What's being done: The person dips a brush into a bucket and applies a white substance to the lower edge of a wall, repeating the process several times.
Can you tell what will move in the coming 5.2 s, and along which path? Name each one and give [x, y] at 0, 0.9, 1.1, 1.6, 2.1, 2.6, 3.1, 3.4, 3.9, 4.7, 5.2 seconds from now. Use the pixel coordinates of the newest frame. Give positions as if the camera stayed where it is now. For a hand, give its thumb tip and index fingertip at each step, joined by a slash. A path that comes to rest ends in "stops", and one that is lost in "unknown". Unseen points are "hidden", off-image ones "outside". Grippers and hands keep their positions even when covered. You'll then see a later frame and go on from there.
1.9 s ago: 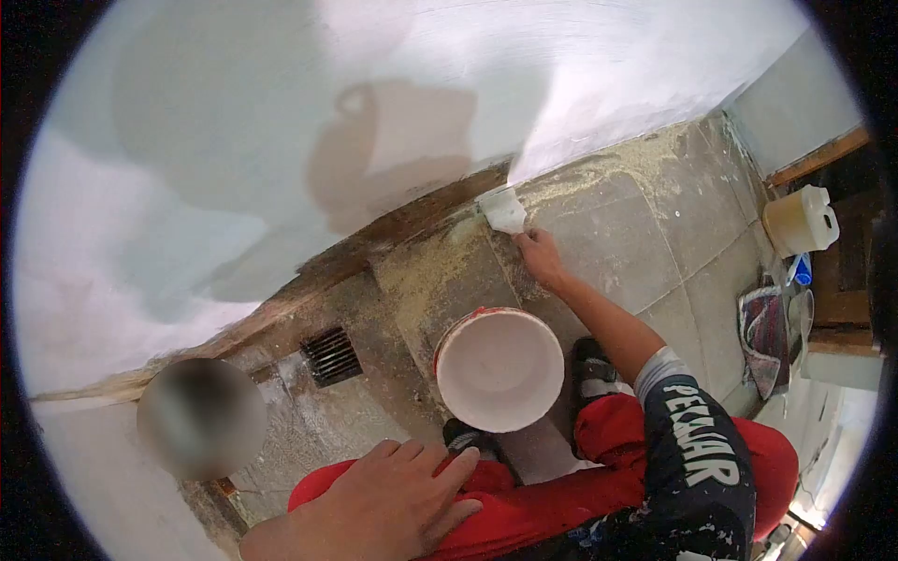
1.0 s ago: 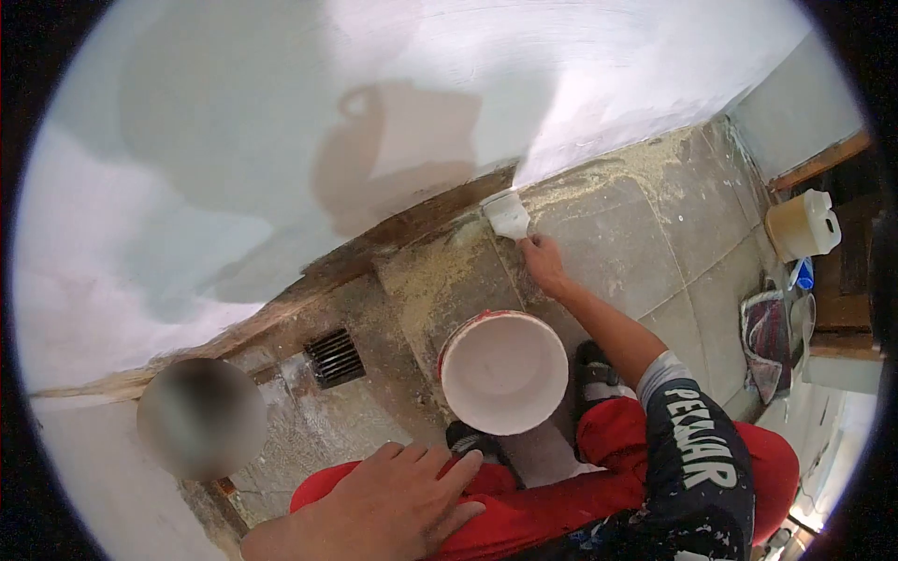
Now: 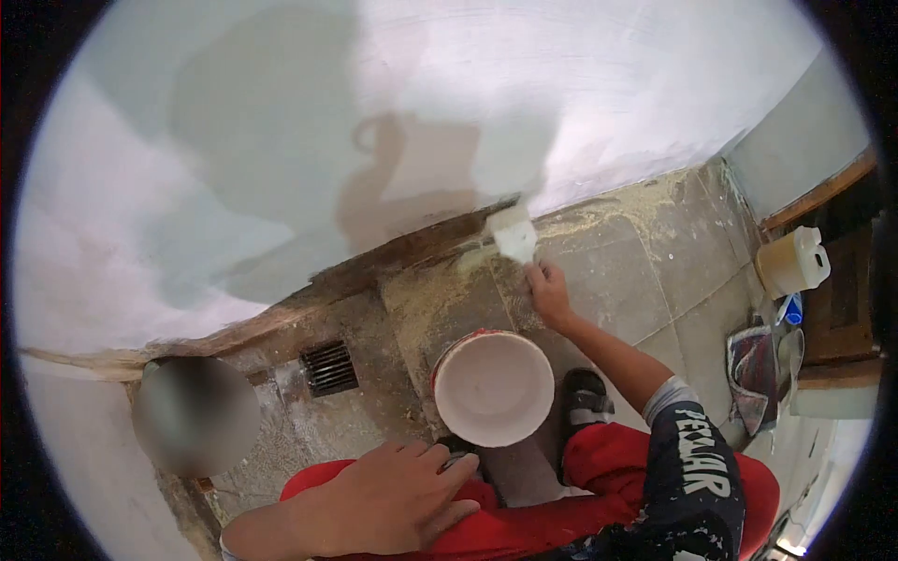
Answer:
white paint brush: [518, 243] [509, 239] [516, 233] [520, 226] [527, 213] [513, 239] [530, 221] [518, 234] [538, 201] [519, 213] [505, 231]
right hand: [528, 261]/[527, 279] [518, 256]/[518, 270] [524, 248]/[525, 261] [528, 243]/[527, 254] [535, 236]/[532, 247] [525, 256]/[520, 268] [542, 241]/[531, 251] [536, 248]/[528, 260] [543, 230]/[535, 238] [527, 237]/[525, 254] [514, 248]/[512, 262]

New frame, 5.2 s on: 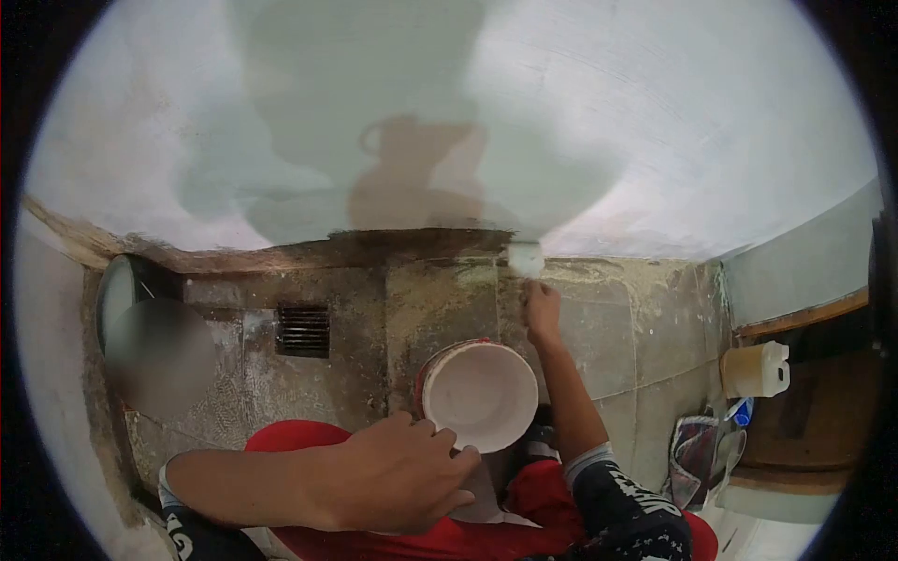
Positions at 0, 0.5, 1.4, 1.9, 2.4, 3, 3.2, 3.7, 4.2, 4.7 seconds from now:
white paint brush: [526, 259] [526, 256] [520, 262] [536, 246] [514, 265] [511, 263] [521, 252] [513, 259] [561, 345] [470, 382]
right hand: [529, 277]/[523, 290] [523, 275]/[517, 285] [519, 278]/[514, 288] [535, 268]/[528, 281] [520, 276]/[513, 291] [516, 278]/[510, 292] [527, 265]/[520, 281] [518, 275]/[517, 289] [611, 363]/[617, 348] [491, 401]/[482, 390]

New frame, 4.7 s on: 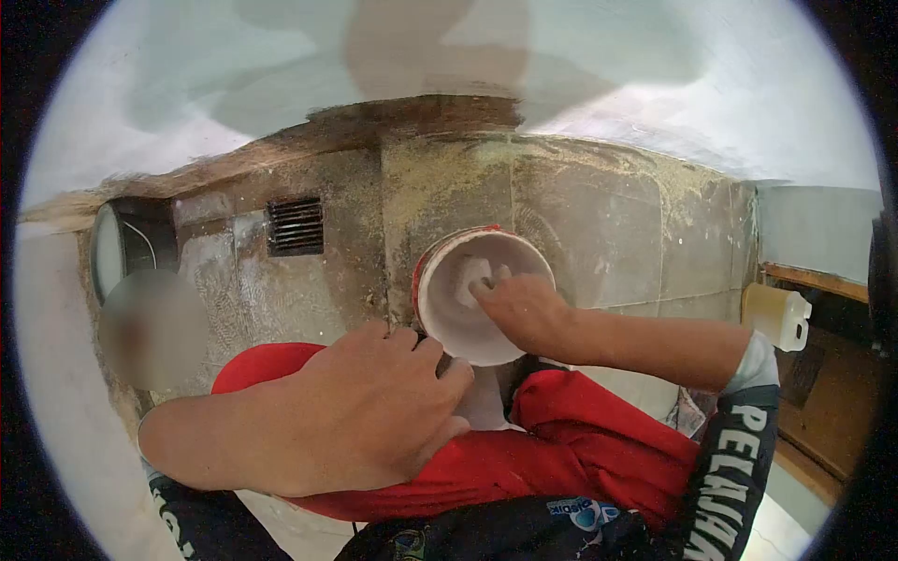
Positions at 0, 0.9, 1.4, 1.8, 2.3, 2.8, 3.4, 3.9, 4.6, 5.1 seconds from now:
white paint brush: [476, 279] [463, 275] [480, 289] [531, 300] [601, 181] [515, 181] [509, 155] [507, 154] [506, 161] [505, 150]
left hand: [455, 427]/[437, 382] [438, 436]/[429, 391] [440, 435]/[427, 387] [447, 430]/[434, 380] [450, 428]/[439, 374] [451, 433]/[446, 377] [451, 432]/[446, 379] [454, 436]/[461, 367] stops
right hand: [501, 303]/[490, 289] [485, 304]/[469, 287] [511, 289]/[514, 280] [583, 278]/[586, 300] [652, 211]/[634, 229] [520, 217]/[509, 213] [509, 173]/[506, 182] [509, 172]/[506, 180] [506, 181]/[501, 191] [505, 166]/[502, 177]

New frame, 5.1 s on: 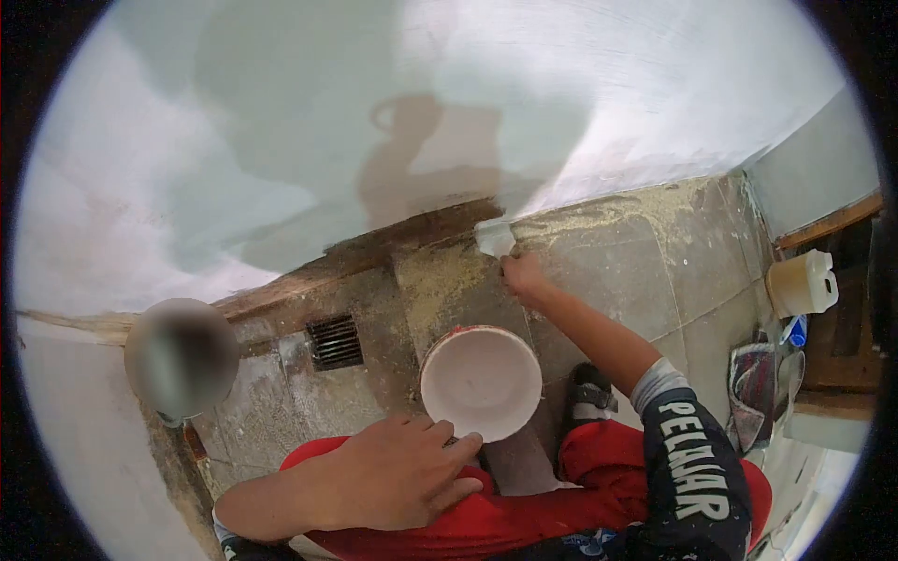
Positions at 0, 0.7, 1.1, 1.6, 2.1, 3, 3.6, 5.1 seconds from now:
white paint brush: [497, 240] [499, 247] [509, 231] [512, 226] [506, 229] [503, 235] [508, 226] [507, 192]
right hand: [500, 255]/[500, 265] [507, 261]/[511, 273] [516, 250]/[518, 261] [516, 248]/[516, 258] [509, 245]/[512, 252] [508, 253]/[509, 260] [510, 246]/[513, 251] [511, 225]/[507, 239]

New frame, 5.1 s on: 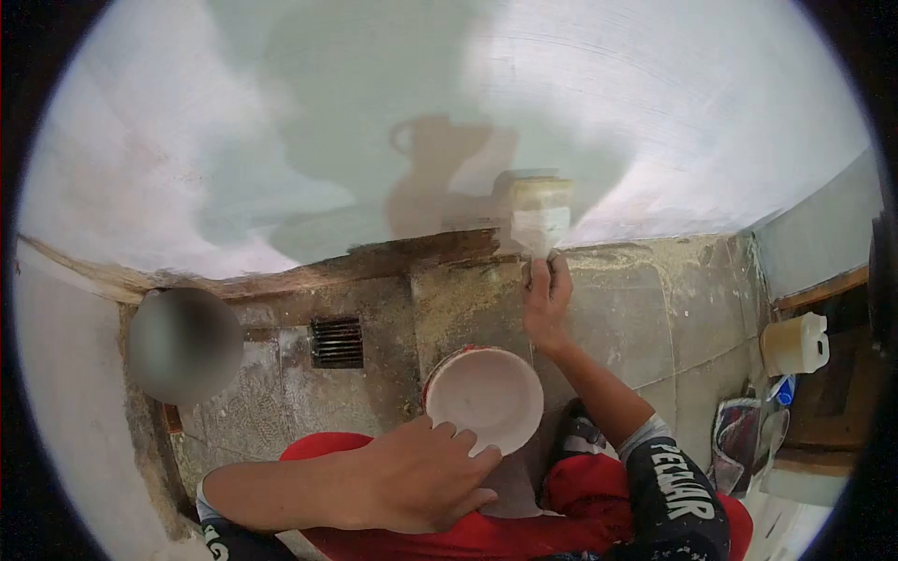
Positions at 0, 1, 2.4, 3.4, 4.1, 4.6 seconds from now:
white paint brush: [540, 224] [499, 239] [479, 250] [509, 261] [491, 397] [465, 388]
left hand: [486, 492]/[474, 458] [480, 488]/[469, 453] [481, 504]/[475, 460] [476, 502]/[463, 467] [453, 508]/[429, 479] [434, 339]/[407, 348]
right hand: [540, 255]/[533, 268] [505, 266]/[507, 266] [486, 266]/[484, 279] [539, 284]/[550, 283] [526, 410]/[511, 394] [488, 406]/[476, 394]

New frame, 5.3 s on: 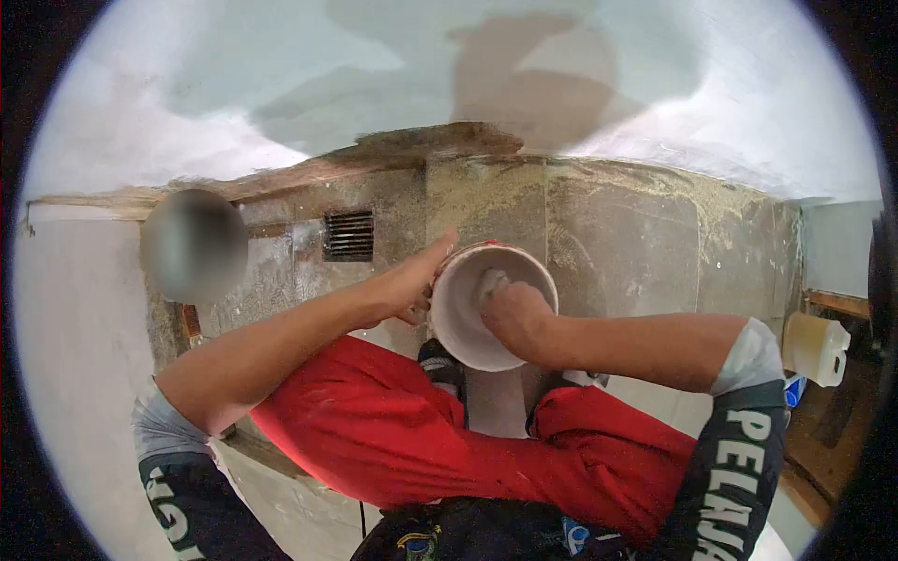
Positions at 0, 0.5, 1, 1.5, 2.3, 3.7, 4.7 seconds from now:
white paint brush: [491, 285] [556, 307] [568, 298] [580, 288] [654, 303] [560, 201] [506, 177]
white paint bucket with red markings: [494, 306] [568, 307] [552, 311] [569, 308] [624, 289] stops
left hand: [452, 223]/[455, 265] [502, 212]/[512, 251] [552, 220]/[538, 219] [509, 275]/[518, 291] [501, 265]/[489, 287] [284, 328]/[279, 327] [312, 314]/[308, 312]
right hand: [503, 318]/[500, 307] [589, 342]/[575, 327] [602, 349]/[582, 342] [609, 283]/[606, 280] [692, 308]/[691, 318] [560, 231]/[559, 231] [506, 198]/[512, 204]

